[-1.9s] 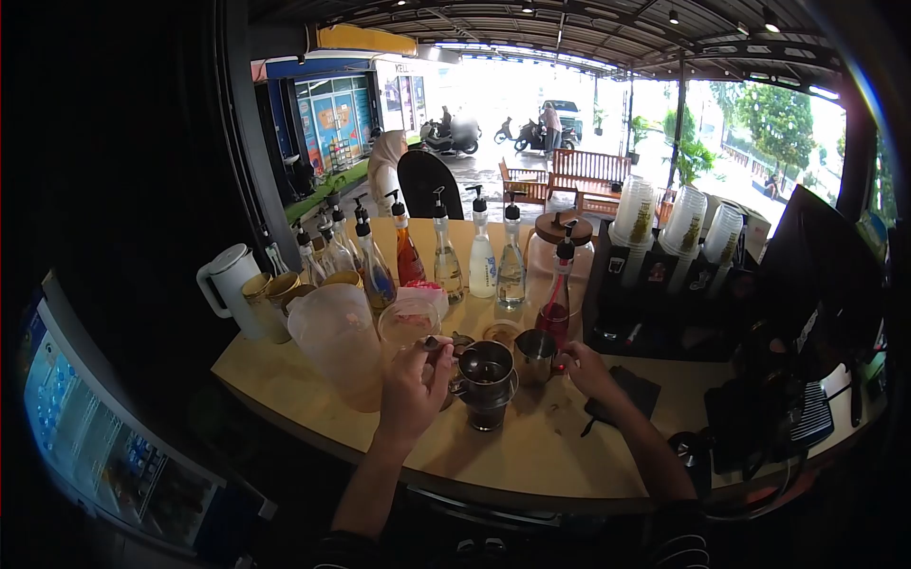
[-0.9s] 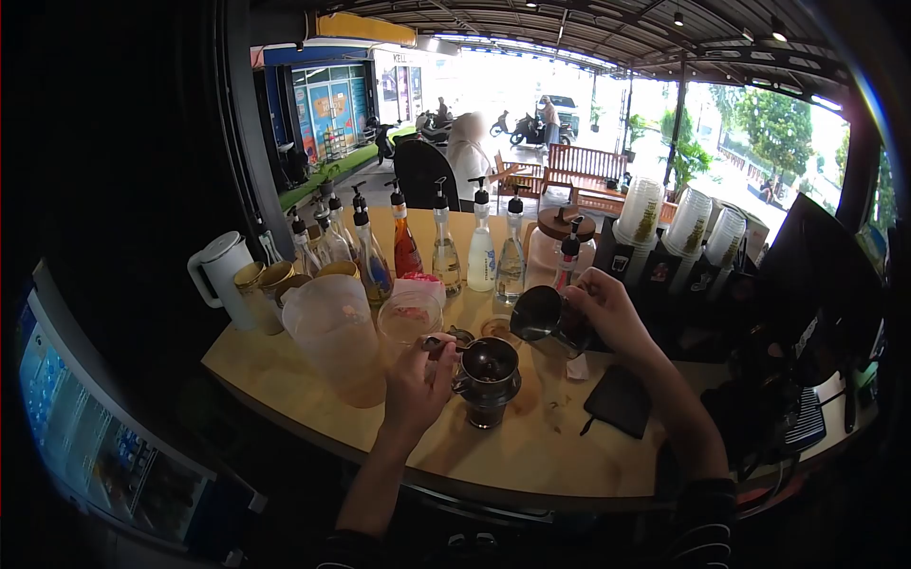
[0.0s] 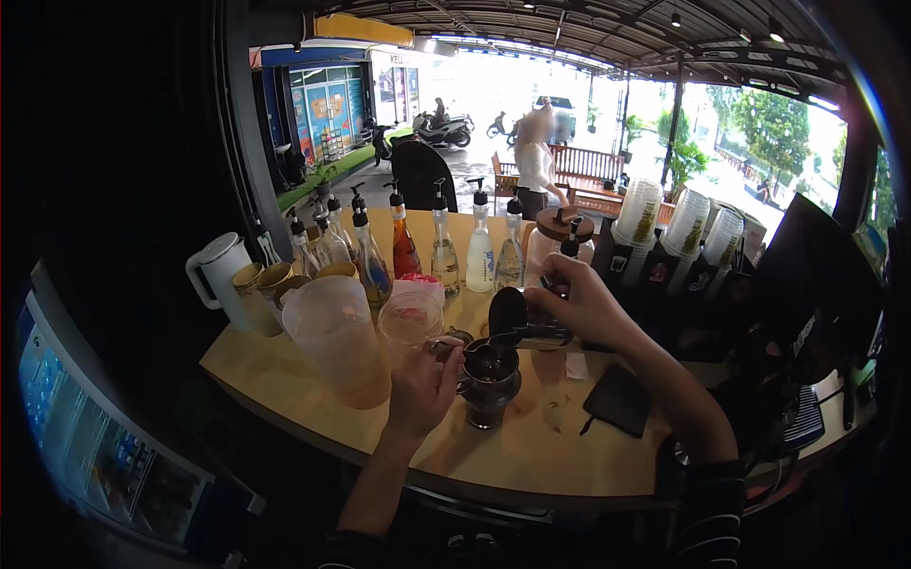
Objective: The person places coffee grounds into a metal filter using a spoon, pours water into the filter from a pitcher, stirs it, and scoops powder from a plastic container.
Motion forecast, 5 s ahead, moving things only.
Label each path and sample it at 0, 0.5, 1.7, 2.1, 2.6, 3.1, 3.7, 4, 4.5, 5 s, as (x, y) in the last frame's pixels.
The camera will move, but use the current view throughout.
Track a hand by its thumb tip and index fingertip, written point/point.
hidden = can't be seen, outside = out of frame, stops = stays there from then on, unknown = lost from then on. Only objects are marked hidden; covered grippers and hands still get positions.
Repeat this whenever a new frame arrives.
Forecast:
small steel pitcher: (528, 319) (532, 321) (548, 312) (556, 327) (539, 363) (527, 348) stops
metal spoon: (441, 347) (433, 347) (429, 346) (436, 353) (462, 356) (491, 362) (495, 359) (498, 361) (508, 363) (505, 370)
left hand: (457, 353)/(456, 344) (446, 351)/(445, 342) (445, 353)/(442, 342) (446, 356)/(448, 347) (464, 360)/(467, 349) (487, 367)/(490, 354) (460, 372)/(456, 375) (459, 369)/(463, 379) stops
right hand: (528, 293)/(542, 286) (531, 296)/(545, 286) (554, 286)/(571, 280) (572, 297)/(582, 302) (558, 342)/(567, 348) (543, 356)/(549, 325) (516, 388)/(508, 370) (517, 389)/(507, 370) (518, 393)/(512, 373) (519, 397)/(509, 382)

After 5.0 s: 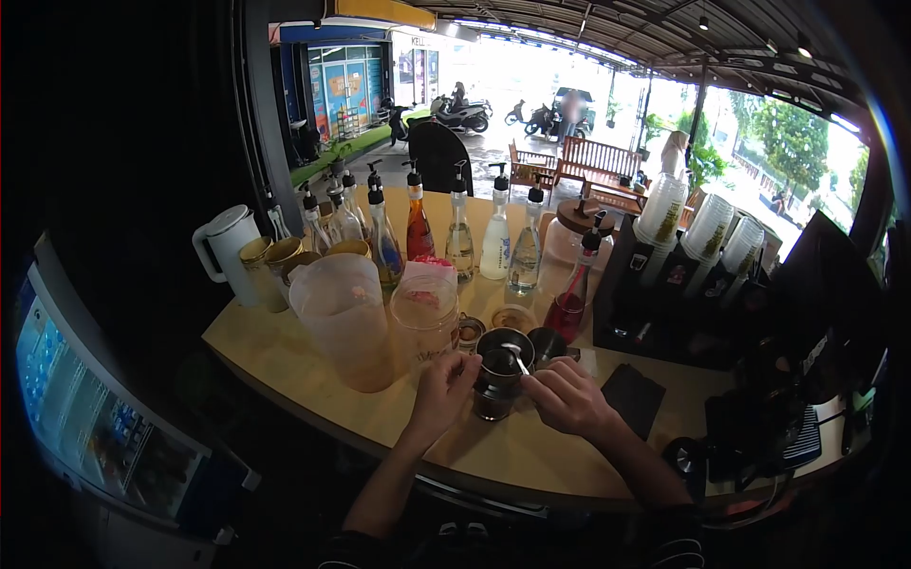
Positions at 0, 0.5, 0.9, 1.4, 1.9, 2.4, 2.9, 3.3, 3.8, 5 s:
metal spoon: (521, 364) (522, 359) (513, 365) (509, 364) (513, 364) (512, 364) (526, 348) (535, 357) (548, 358) (546, 410)
metal coffee filter: (503, 360) (503, 360) (503, 360) (503, 360) (503, 360) (503, 359) (503, 340) (507, 342) (508, 344) (499, 337)
left hand: (476, 358)/(479, 374) (476, 359)/(477, 373) (476, 359)/(478, 375) (477, 359)/(478, 375) (478, 358)/(478, 375) (478, 359)/(479, 376) (475, 356)/(479, 360) (476, 359)/(476, 366) (482, 366)/(479, 366) (471, 341)/(467, 357)
right hand: (532, 392)/(524, 377) (533, 386)/(526, 368) (533, 381)/(523, 363) (533, 374)/(522, 360) (535, 389)/(526, 370) (524, 379)/(521, 361) (536, 364)/(532, 354) (555, 356)/(545, 353) (557, 346)/(545, 349) (564, 414)/(569, 412)

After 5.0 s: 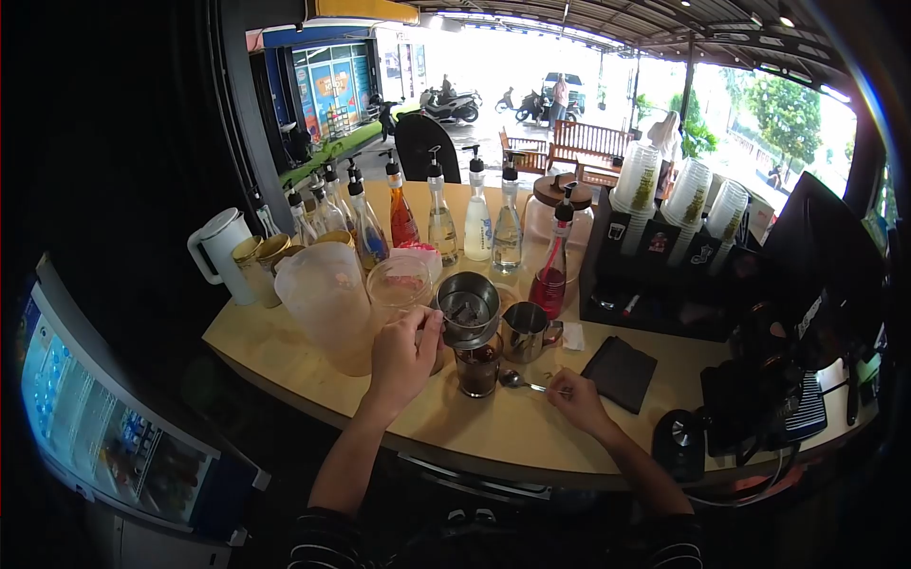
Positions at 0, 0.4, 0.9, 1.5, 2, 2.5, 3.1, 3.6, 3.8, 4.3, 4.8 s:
small steel pitcher: (524, 331) (524, 331) (528, 331) (534, 278) (520, 276) (513, 274) (522, 271) (511, 275) (506, 276) (521, 270) (549, 318)
left hand: (439, 312)/(438, 330) (443, 318)/(441, 330) (452, 319)/(449, 329) (458, 314)/(449, 325) (457, 317)/(450, 327) (460, 316)/(453, 324) (457, 319)/(452, 325) (459, 331)/(456, 334) (459, 334)/(459, 342) (449, 330)/(456, 343) (446, 324)/(453, 337)
right hand: (549, 388)/(554, 386) (557, 342)/(560, 330) (555, 318)/(554, 325) (559, 262)/(570, 263) (536, 260)/(554, 255) (525, 258)/(542, 251) (532, 256)/(551, 250) (519, 258)/(540, 252) (513, 258)/(534, 251) (535, 246)/(551, 246) (572, 299)/(581, 306)

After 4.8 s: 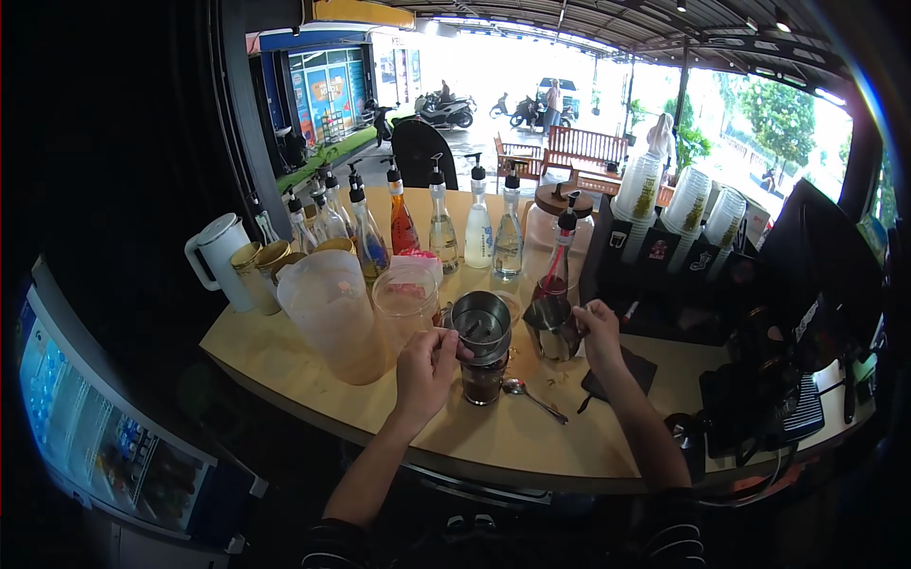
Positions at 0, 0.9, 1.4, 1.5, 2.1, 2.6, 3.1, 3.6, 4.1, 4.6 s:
small steel pitcher: (554, 326) (537, 348) stops
clear plastic jar: (407, 304) (407, 304) (409, 317) (406, 321) (403, 416) (445, 479) (470, 496) (424, 456) (394, 336) (414, 298)
white plastic spoon: hidden hidden hidden hidden hidden hidden hidden hidden (375, 369) (400, 322)
left hand: (454, 333)/(460, 346) (440, 343)/(433, 335) (439, 358)/(392, 324) (437, 363)/(390, 328) (417, 422)/(348, 397) (454, 470)/(389, 466) (472, 483)/(413, 487) (443, 451)/(378, 441) (421, 383)/(359, 335) (432, 350)/(379, 302)
right hand: (575, 307)/(584, 314) (562, 335)/(568, 338) (566, 339)/(581, 325) (563, 339)/(578, 322) (418, 455)/(408, 444) (453, 514)/(446, 490) (469, 517)/(436, 491) (434, 492)/(433, 482) (405, 372)/(396, 363) (426, 319)/(415, 311)

